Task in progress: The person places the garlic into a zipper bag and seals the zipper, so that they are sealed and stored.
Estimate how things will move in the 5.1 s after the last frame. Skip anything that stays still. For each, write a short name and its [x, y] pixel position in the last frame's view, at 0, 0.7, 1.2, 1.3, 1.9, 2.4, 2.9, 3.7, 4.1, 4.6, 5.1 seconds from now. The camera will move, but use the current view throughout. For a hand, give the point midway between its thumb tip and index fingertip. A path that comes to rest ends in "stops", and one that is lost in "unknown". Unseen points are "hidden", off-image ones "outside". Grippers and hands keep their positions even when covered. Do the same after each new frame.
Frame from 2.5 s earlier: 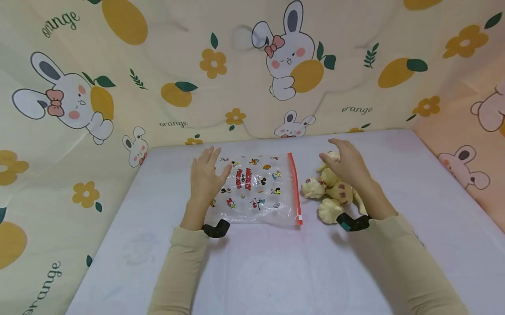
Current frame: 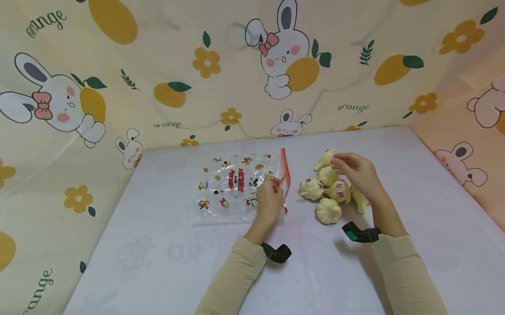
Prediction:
left hand: [283, 185] [278, 174] [277, 173] [277, 173] [274, 168] [261, 160] [236, 156] [247, 159] [244, 153] [252, 155] [253, 153]
right hand: [338, 159] [327, 164] [297, 174] [294, 175] [292, 175] [295, 177] [295, 178] [296, 177] [297, 176] [294, 175] [306, 176]

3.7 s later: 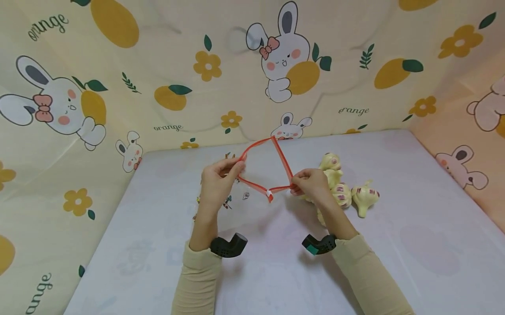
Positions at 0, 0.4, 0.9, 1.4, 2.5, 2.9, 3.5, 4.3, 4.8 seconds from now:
right hand: [297, 179] [298, 179] [294, 178] [307, 178] [353, 174] [369, 177] [375, 180] [371, 188] [371, 190]

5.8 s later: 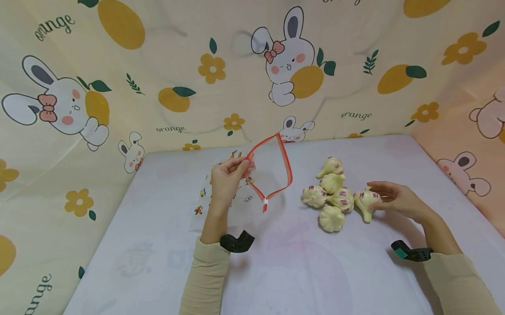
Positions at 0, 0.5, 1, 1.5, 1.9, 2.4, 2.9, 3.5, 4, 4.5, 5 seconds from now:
garlic bulb with purple streaks: [368, 202] [370, 198] [372, 190] [372, 182] [367, 178] [358, 173] [347, 171] [332, 168] [321, 166] [313, 164] [308, 164]
right hand: [374, 195] [378, 191] [381, 184] [380, 177] [376, 173] [366, 168] [356, 166] [342, 165] [329, 163] [322, 160] [317, 160]

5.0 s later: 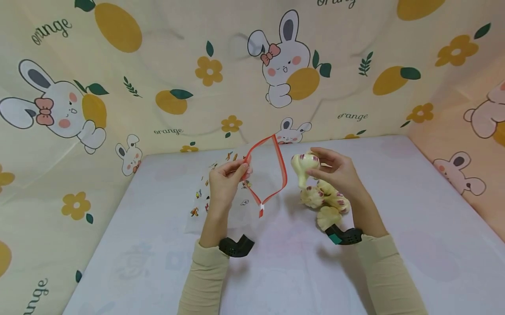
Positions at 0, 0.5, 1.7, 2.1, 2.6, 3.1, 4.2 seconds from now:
garlic bulb with purple streaks: [305, 164] [296, 166] [289, 169] [286, 171] [277, 181] hidden hidden
right hand: [313, 161] [304, 163] [298, 164] [296, 165] [293, 168] [300, 167] [327, 169]

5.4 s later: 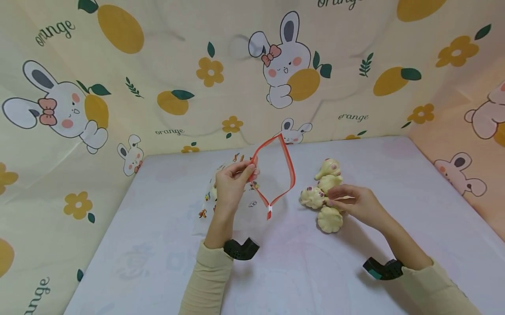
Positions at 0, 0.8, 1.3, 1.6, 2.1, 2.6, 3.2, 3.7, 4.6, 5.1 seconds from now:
garlic bulb with purple streaks: [330, 220] [330, 220] [329, 220] [329, 220] [330, 219] [329, 221] [330, 220] [326, 216] [322, 208] [317, 202]
right hand: [332, 199] [336, 216] [336, 219] [336, 219] [338, 218] [338, 217] [338, 215] [337, 212] [334, 203] [330, 197]

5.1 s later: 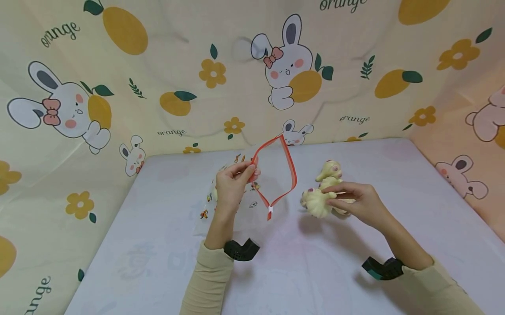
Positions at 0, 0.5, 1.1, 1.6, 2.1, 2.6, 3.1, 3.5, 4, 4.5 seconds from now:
garlic bulb with purple streaks: [319, 203] [315, 199] [314, 194] [314, 189] [313, 184] [312, 179] [309, 174] [308, 173] [301, 175] [294, 178]
right hand: [331, 199] [328, 194] [328, 189] [329, 185] [329, 180] [328, 174] [326, 169] [325, 166] [317, 169] [311, 172]

